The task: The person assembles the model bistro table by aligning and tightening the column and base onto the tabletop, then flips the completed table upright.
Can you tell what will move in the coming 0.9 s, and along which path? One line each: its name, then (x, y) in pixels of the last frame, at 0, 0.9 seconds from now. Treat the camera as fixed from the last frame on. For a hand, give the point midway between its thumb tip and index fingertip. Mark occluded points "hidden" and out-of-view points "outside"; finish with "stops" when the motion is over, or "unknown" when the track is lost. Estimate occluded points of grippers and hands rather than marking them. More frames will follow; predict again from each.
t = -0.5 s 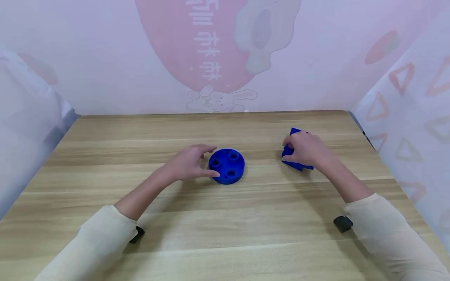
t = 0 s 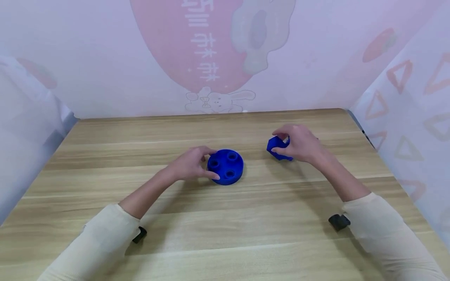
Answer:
blue threaded table leg: (278, 148) (253, 150)
right hand: (265, 143) (242, 143)

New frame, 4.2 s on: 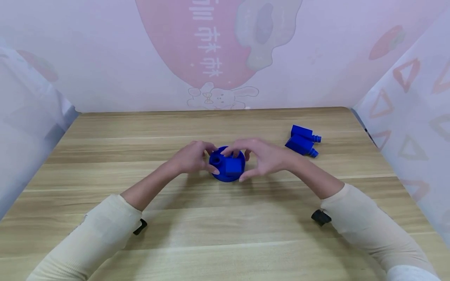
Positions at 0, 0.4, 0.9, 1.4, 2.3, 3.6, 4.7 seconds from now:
blue threaded table leg: (233, 167) (232, 167) (229, 162) (227, 159) (235, 159) (236, 165) (235, 166)
right hand: (223, 168) (223, 165) (224, 161) (218, 154) (225, 155) (230, 164) (229, 166)

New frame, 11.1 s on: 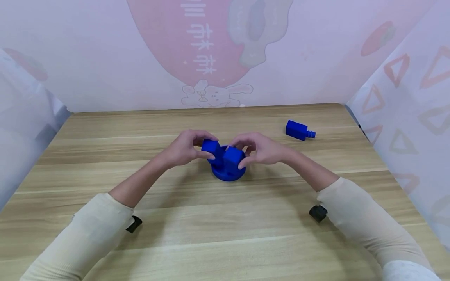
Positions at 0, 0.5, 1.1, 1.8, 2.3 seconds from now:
right hand: (224, 158) (226, 159) (231, 162) (228, 158) (231, 164)

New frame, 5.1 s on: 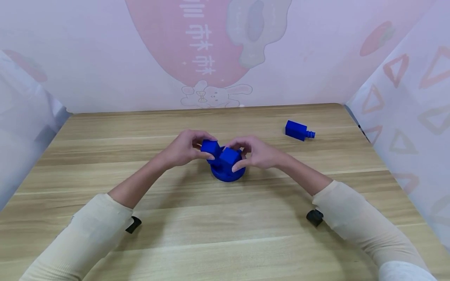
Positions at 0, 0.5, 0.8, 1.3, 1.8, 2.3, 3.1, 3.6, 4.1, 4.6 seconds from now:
right hand: (220, 160) (231, 162) (225, 155) (227, 162) (229, 164) (228, 167) stops

